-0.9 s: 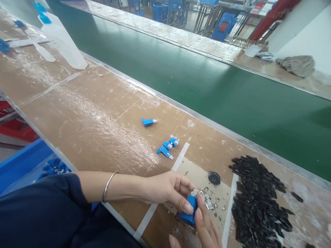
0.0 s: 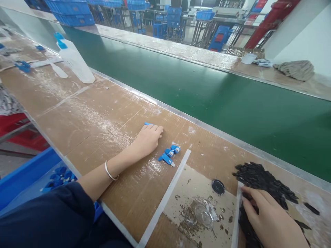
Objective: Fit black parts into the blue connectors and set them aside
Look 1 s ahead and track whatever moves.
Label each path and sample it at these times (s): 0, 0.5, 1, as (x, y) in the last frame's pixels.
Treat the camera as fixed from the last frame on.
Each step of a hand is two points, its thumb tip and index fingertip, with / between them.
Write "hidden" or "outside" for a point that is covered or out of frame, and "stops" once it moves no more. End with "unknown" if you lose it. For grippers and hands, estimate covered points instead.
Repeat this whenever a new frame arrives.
blue connector with white tip: (160, 135) (152, 132) (152, 132)
blue connector with white tip: (175, 149) (175, 149) (179, 157)
left hand: (158, 134)/(161, 134) (178, 158)/(184, 148) (181, 160)/(187, 156)
right hand: (246, 198)/(240, 191) (253, 230)/(236, 212) (239, 207)/(237, 205)

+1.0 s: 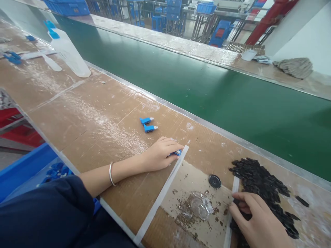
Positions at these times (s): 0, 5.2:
blue connector with white tip: (177, 152) (136, 130)
small black plastic part: (236, 202) (136, 129)
left hand: (178, 155)/(184, 151) (171, 163)/(178, 155)
right hand: (233, 200)/(232, 198) (236, 222)/(237, 203)

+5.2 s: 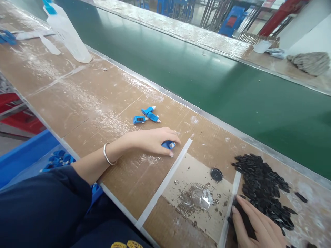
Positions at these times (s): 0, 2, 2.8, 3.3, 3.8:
blue connector with white tip: (169, 144) (182, 143) (191, 178) (197, 201) (193, 202)
small black plastic part: hidden (213, 207) hidden hidden (203, 201)
left hand: (174, 154)/(181, 148) (189, 142)/(190, 143) (192, 181)/(200, 177) (189, 212)/(189, 207) (197, 218)/(197, 210)
right hand: (234, 212)/(236, 195) (214, 214)/(215, 201) unknown

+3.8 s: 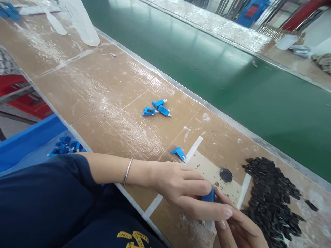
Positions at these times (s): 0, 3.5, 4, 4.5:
blue connector with white tip: (208, 201) (175, 120) stops
blue connector with white tip: (179, 154) (197, 164) (195, 160) (195, 159)
small black plastic part: (217, 200) (177, 118) stops
left hand: (211, 217)/(212, 210) (208, 166)/(203, 169) (207, 165)/(201, 165) (207, 164)/(201, 164)

